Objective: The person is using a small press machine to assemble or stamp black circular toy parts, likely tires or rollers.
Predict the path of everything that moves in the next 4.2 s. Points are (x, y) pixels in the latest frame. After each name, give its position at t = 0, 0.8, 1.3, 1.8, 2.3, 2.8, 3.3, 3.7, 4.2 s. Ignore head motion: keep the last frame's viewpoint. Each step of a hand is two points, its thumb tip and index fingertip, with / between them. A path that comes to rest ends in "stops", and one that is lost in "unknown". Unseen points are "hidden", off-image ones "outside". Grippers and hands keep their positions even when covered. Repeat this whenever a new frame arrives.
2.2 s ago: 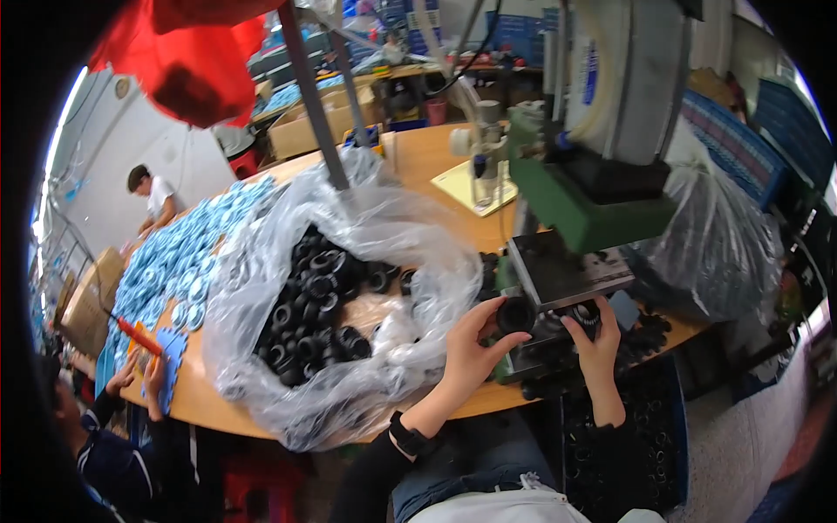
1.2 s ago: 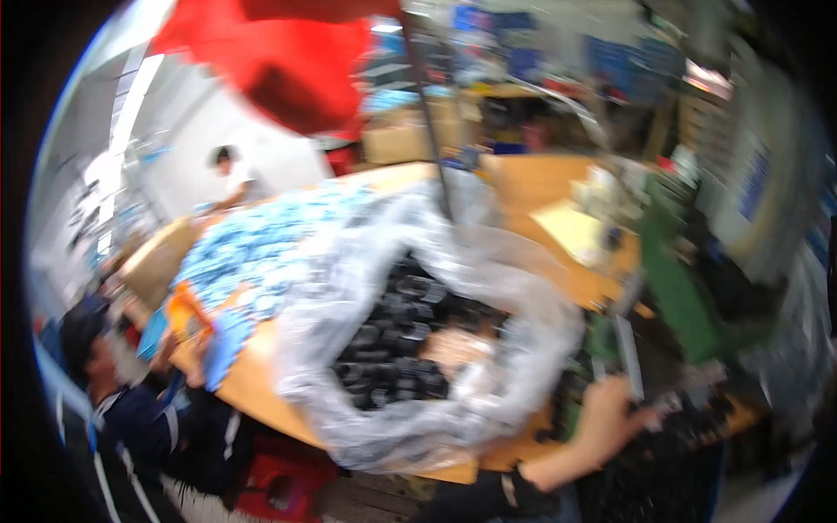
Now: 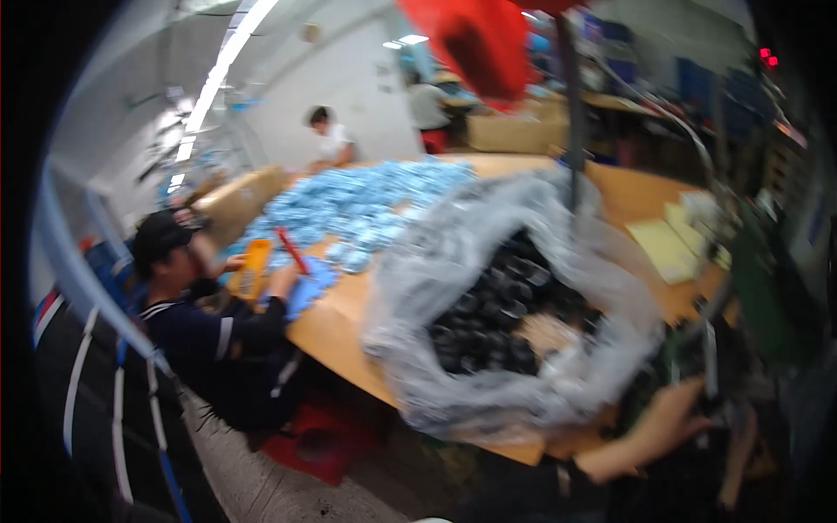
black rubber toy tire: hidden hidden (723, 414) (719, 417) outside outside hidden hidden hidden
black rubber toy tire: hidden (538, 358) (533, 363) (629, 379) (715, 407) (736, 401) (739, 404) stops
left hand: (702, 422)/(701, 382) (532, 409)/(533, 407) (525, 374)/(539, 351) (608, 367)/(618, 352) (703, 418)/(703, 395) (723, 413)/(721, 399) (718, 413)/(719, 387) (648, 421)/(655, 399) (521, 355)/(534, 330)
right hand: (737, 421)/(749, 408) (731, 427)/(736, 423) (711, 402)/(725, 390) (707, 417)/(732, 403) outside outside (701, 512)/(718, 505) (726, 425)/(740, 414) (721, 429)/(742, 409)

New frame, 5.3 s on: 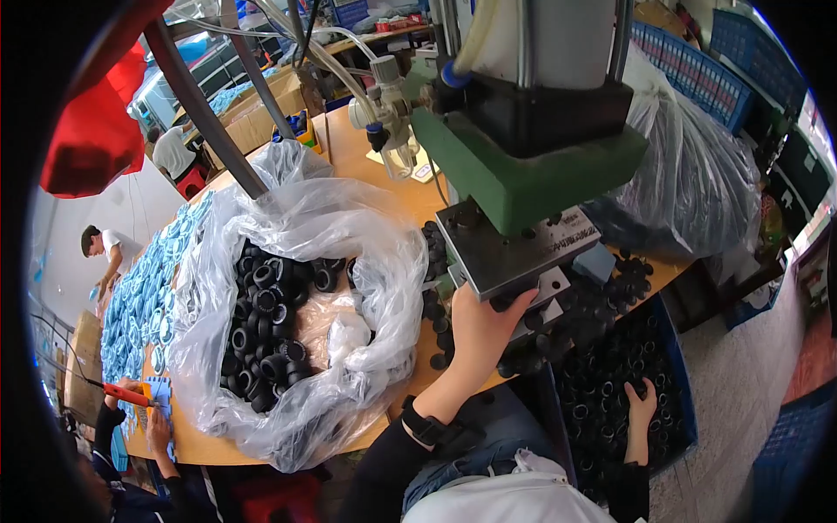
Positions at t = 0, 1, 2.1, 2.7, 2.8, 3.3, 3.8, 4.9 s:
black rubber toy tire: (505, 301) hidden (642, 387) hidden hidden hidden hidden hidden
black rubber toy tire: hidden hidden (431, 291) (480, 273) (482, 273) (499, 300) (513, 288) (540, 289)
left hand: (531, 291)/(515, 270) (318, 338)/(316, 317) (427, 304)/(412, 270) (481, 285)/(468, 268) (488, 285)/(472, 264) (526, 292)/(498, 272) (487, 341)/(447, 293) (329, 293)/(317, 268)
right hand: (630, 383)/(646, 375) (587, 269)/(594, 250) (634, 384)/(642, 383) (585, 380)/(610, 366) (587, 367)/(608, 352) (592, 309)/(601, 293) (564, 280)/(571, 260) (519, 305)/(549, 269)

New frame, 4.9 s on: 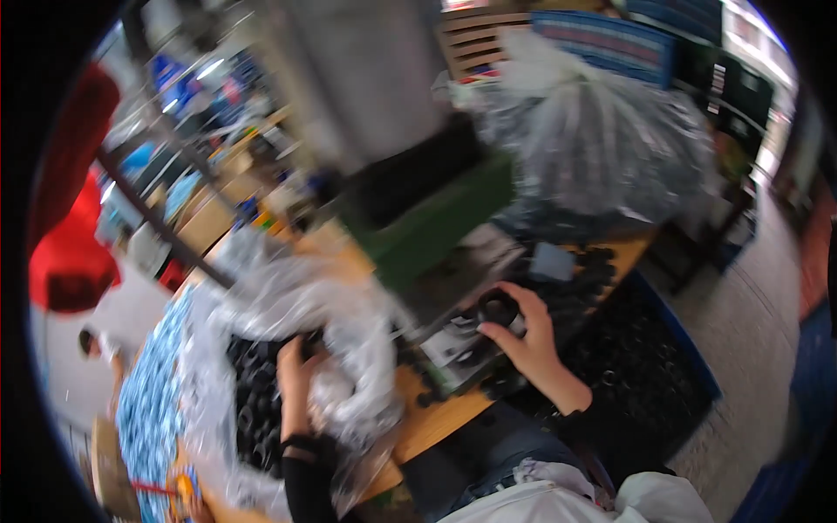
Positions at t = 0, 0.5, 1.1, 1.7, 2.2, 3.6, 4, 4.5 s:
black rubber toy tire: (309, 346) (436, 344) (462, 324) (478, 315) (478, 315) (603, 342) hidden hidden
black rubber toy tire: hidden hidden hidden hidden (290, 368) (455, 333) (450, 347) (463, 333)
left hand: (317, 356)/(300, 337) (451, 350)/(427, 329) (481, 319)/(460, 306) (309, 380)/(299, 363) (298, 378)/(288, 364) (475, 324)/(452, 307) (474, 331)/(454, 321) (484, 329)/(461, 310)
right hand: (482, 330)/(502, 288) (645, 393)/(664, 392) (609, 312)/(620, 290) (549, 281)/(553, 261) (541, 276)/(547, 250) (587, 351)/(605, 331) (645, 384)/(667, 378) (630, 317)/(651, 299)

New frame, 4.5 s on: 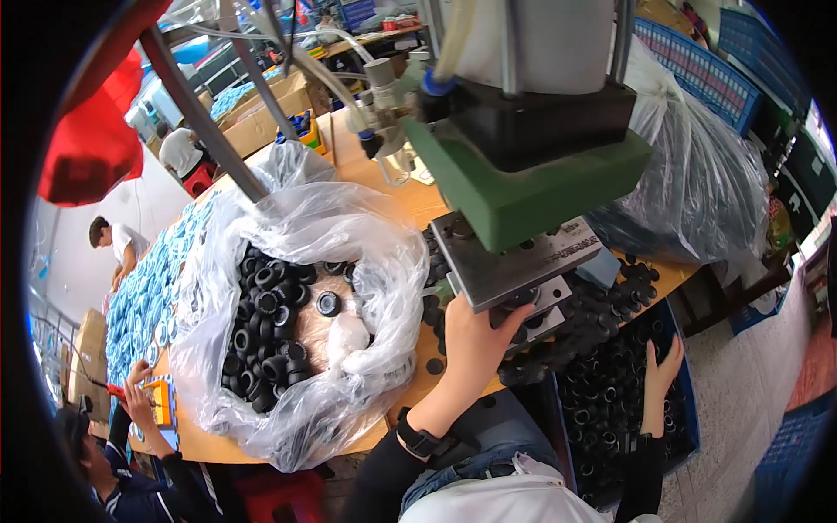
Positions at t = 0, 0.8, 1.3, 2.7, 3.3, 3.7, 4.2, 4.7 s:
black rubber toy tire: (506, 311) (532, 301) (547, 294) (659, 393) hidden hidden hidden hidden
black rubber toy tire: (328, 303) (328, 303) (328, 306) (514, 312) (508, 313) (522, 303) (522, 303) (544, 297)
left hand: (528, 312)/(510, 286) (362, 381)/(350, 366) (335, 318)/(320, 297) (525, 313)/(509, 282) (537, 299)/(523, 288) (534, 332)/(511, 280) (329, 393)/(323, 386) (333, 327)/(317, 314)
right hand: (653, 343)/(676, 333) (579, 280)/(595, 255) (519, 295)/(535, 265) (649, 384)/(659, 384) (640, 328)/(662, 313) (589, 271)/(600, 250) (590, 291)/(596, 268) (514, 292)/(540, 263)

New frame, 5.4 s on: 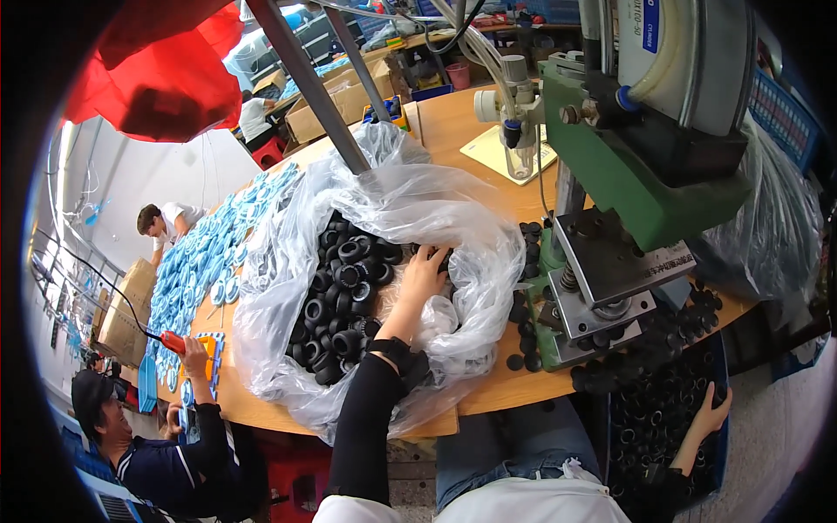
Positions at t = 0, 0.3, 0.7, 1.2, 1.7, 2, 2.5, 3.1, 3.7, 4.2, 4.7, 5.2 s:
black rubber toy tire: (441, 260) (421, 257) (581, 320) (594, 315) (603, 317) (609, 304) (609, 304) (637, 299) (674, 337) hidden hidden hidden
black rubber toy tire: hidden hidden hidden hidden hidden hidden hidden (371, 329) (407, 318) (566, 328) (583, 311) (593, 314)
left hand: (442, 272)/(447, 244) (407, 255)/(413, 241) (586, 339)/(573, 300) (613, 312)/(601, 293) (622, 310)/(607, 293) (616, 347)/(585, 294) (485, 396)/(475, 383) (385, 332)/(364, 317) (423, 330)/(399, 301) (594, 322)/(576, 289) (621, 306)/(604, 281) (633, 301)/(619, 288)
right hand: (715, 383)/(729, 387) (698, 397)/(716, 409) (683, 316)/(704, 305) (677, 304)/(688, 294) (656, 305)/(666, 287) (652, 301)/(660, 286) (660, 292)/(664, 284) (618, 273)/(633, 257) (650, 342)/(670, 321) (661, 448)/(669, 451) (657, 442)/(663, 448) (668, 425)/(690, 425)

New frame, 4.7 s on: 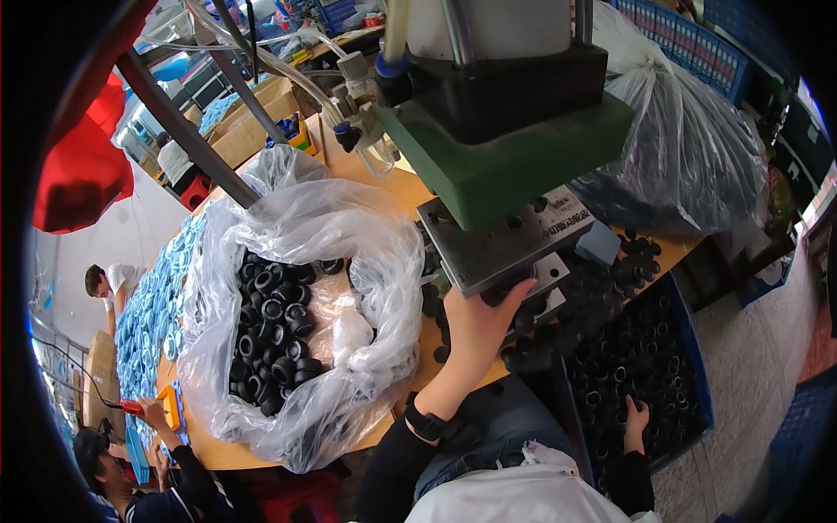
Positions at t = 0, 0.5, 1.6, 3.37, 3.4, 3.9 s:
black rubber toy tire: (497, 292) (506, 292) (533, 269) (648, 372) (648, 372) hidden
black rubber toy tire: hidden hidden (307, 359) (523, 294) (524, 291) (508, 288)
left hand: (527, 281)/(502, 259) (536, 274)/(519, 263) (331, 359)/(311, 361) (534, 282)/(515, 266) (537, 280)/(517, 263) (525, 285)/(505, 266)
right hand: (630, 397)/(639, 401) (636, 379)/(660, 373) (554, 285)/(568, 251) (632, 383)/(660, 368) (636, 367)/(663, 351) (582, 248)/(591, 231)

